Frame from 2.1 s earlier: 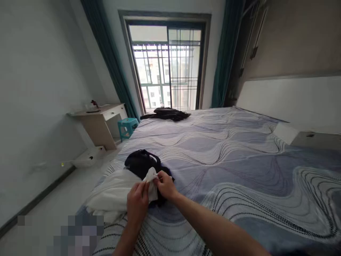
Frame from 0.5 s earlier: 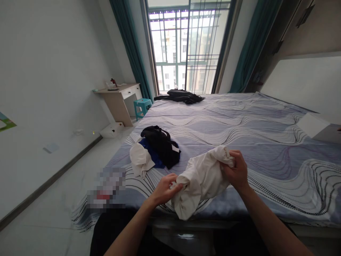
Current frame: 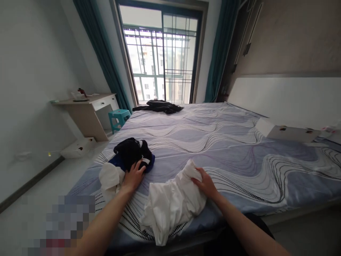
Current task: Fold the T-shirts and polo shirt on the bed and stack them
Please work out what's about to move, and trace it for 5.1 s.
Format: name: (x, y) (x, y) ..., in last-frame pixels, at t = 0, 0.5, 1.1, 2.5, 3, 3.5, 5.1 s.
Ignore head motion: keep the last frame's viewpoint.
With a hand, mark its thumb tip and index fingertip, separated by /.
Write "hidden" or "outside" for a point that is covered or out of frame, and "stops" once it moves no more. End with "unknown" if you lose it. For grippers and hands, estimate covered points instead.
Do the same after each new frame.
white T-shirt with dark print: (173, 201) (180, 197) (187, 212) (178, 192) (182, 116) (183, 193) (184, 188)
pile of black and blue clothes: (133, 154) (125, 159) stops
left hand: (142, 172)/(146, 169) (167, 193)/(169, 188) (179, 195)/(179, 186) (138, 175)/(139, 180) (134, 67)/(123, 71) (136, 198)/(134, 199) (146, 182)/(136, 193)
right hand: (193, 178)/(194, 170) (208, 195)/(204, 194) (203, 188)/(199, 178) (230, 153)/(232, 161) unknown

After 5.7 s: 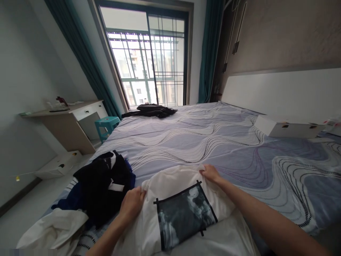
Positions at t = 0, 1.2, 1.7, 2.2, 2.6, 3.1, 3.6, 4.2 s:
white T-shirt with dark print: (185, 217) (177, 191) (180, 201) (180, 211) (179, 203) (176, 190) (174, 192) (173, 189)
left hand: (144, 189)/(142, 194) (154, 213)/(155, 197) unknown
right hand: (201, 171)/(201, 171) (203, 195)/(202, 182) (249, 221)/(247, 226) (227, 232)/(225, 208) (188, 206)/(187, 189) (196, 153)/(199, 148) (185, 153)/(187, 147) (185, 153)/(187, 146)

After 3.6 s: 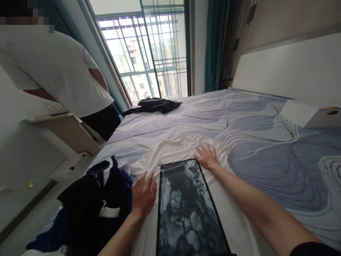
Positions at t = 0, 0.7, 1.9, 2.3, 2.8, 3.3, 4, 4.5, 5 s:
white T-shirt with dark print: (185, 208) (183, 201) (183, 187) (182, 187) (188, 207) (193, 229) (199, 250) (190, 221) (187, 204)
left hand: (153, 183)/(152, 172) (131, 157)/(126, 159) (163, 139)/(161, 137) (161, 155)/(162, 149) (164, 194)/(162, 181) outside/(182, 243) outside (174, 203)/(175, 188) (171, 203)/(174, 187)
right hand: (195, 155)/(196, 147) (194, 154)/(196, 146) (191, 134)/(191, 132) (198, 149)/(198, 142) (214, 180)/(212, 168) outside/(216, 233) outside (208, 219)/(203, 195) unknown

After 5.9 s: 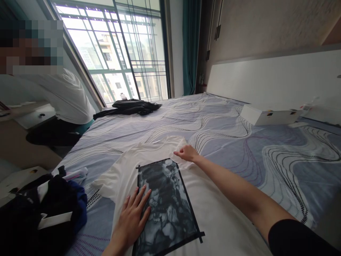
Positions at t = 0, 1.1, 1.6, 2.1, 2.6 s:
right hand: (178, 150)/(180, 151) (177, 174)/(175, 164) stops

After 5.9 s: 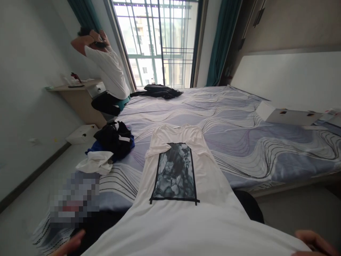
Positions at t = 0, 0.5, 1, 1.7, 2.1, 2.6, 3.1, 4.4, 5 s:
white T-shirt with dark print: hidden hidden (175, 175) (177, 165) (177, 163) (177, 158) (177, 163) (175, 165) (174, 162)

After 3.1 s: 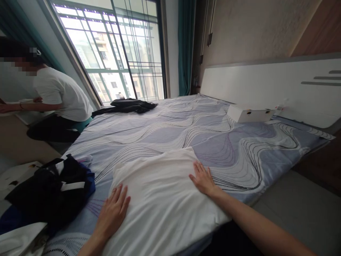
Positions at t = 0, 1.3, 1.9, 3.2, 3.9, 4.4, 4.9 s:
white T-shirt with dark print: (163, 201) (160, 207) (159, 197) (161, 206) (158, 208) (161, 219) (157, 215)
left hand: (125, 200)/(123, 188) (101, 236)/(92, 245) (139, 171)/(139, 163) (157, 254)/(158, 223) outside outside unknown
right hand: (191, 176)/(193, 164) (220, 196)/(218, 187) (169, 163)/(170, 154) (167, 255)/(161, 217) (226, 217)/(214, 215) (234, 227)/(226, 229) (223, 191)/(220, 193)

